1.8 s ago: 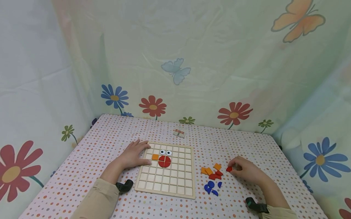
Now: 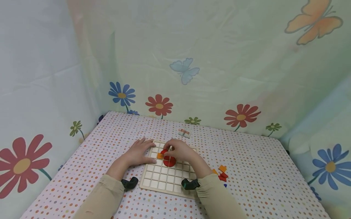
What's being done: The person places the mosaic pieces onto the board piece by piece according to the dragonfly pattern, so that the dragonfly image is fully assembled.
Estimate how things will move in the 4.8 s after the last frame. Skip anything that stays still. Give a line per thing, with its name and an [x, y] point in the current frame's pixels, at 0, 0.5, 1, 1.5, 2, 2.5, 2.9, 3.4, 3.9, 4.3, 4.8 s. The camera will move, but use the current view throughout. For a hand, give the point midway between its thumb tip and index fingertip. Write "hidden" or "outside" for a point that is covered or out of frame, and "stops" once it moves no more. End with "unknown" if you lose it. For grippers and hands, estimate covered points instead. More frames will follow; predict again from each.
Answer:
red quarter-circle tile: [164, 152] [154, 154] stops
orange square tile: [223, 168] [223, 168] [223, 168] [223, 168] [223, 168] [223, 168] [223, 168] [223, 168] [221, 162] [212, 158] [192, 156]
right hand: [171, 153] [161, 154] [161, 155] [168, 153] [197, 154] [229, 163] [230, 168] [231, 169] [228, 162] [219, 159] [199, 157]

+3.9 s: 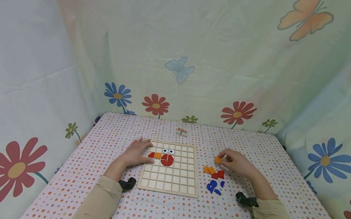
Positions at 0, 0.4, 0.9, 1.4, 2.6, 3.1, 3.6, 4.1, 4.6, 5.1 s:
orange square tile: [218, 160] [209, 156] [190, 154] [173, 153] [155, 159] stops
right hand: [226, 160] [217, 157] [197, 155] [180, 154] [161, 160] [164, 162] [180, 155] [217, 163] [226, 174] [226, 165]

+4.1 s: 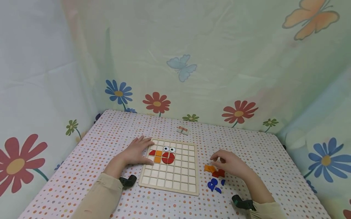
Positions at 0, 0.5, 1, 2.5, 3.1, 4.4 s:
red quarter-circle tile: [222, 172] [222, 171] [222, 168] [220, 163] [194, 154] [151, 158]
right hand: [218, 161] [227, 173] [227, 163] [227, 164] [202, 155] [158, 158]

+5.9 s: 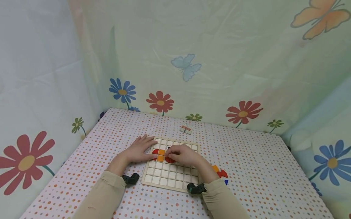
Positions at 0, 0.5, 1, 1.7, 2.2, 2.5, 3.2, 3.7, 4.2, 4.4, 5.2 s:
orange square tile: [216, 168] [216, 168] [216, 168] [216, 168] [216, 168] [215, 169] [215, 168] [215, 165] [214, 160] [208, 157] [183, 153]
right hand: [174, 155] [175, 156] [176, 156] [211, 154] [224, 166] [223, 166] [222, 169] [221, 166] [219, 161] [214, 158] [189, 154]

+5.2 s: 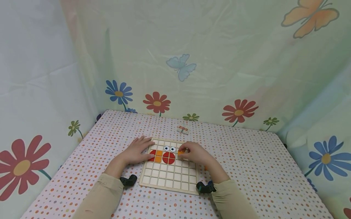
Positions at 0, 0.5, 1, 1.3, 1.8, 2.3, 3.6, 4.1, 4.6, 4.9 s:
red quarter-circle tile: [222, 173] [222, 173] [222, 173] [222, 173] [222, 173] [221, 172] [217, 165] [201, 157] [188, 156] [186, 156]
right hand: [186, 154] [184, 156] [189, 153] [206, 153] [225, 165] [227, 172] [224, 165] [209, 158] [195, 157] [192, 157]

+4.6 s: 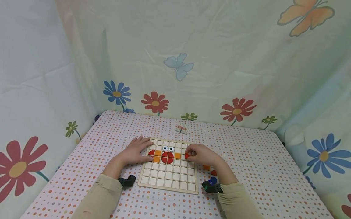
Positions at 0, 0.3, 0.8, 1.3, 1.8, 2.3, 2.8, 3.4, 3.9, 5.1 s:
orange square tile: [207, 167] [207, 167] [207, 167] [207, 167] [207, 167] [206, 166] [206, 165] [199, 160] [184, 157] [177, 162]
right hand: [194, 156] [191, 156] [190, 157] [196, 154] [213, 162] [214, 166] [214, 166] [208, 160] [192, 158] [184, 162]

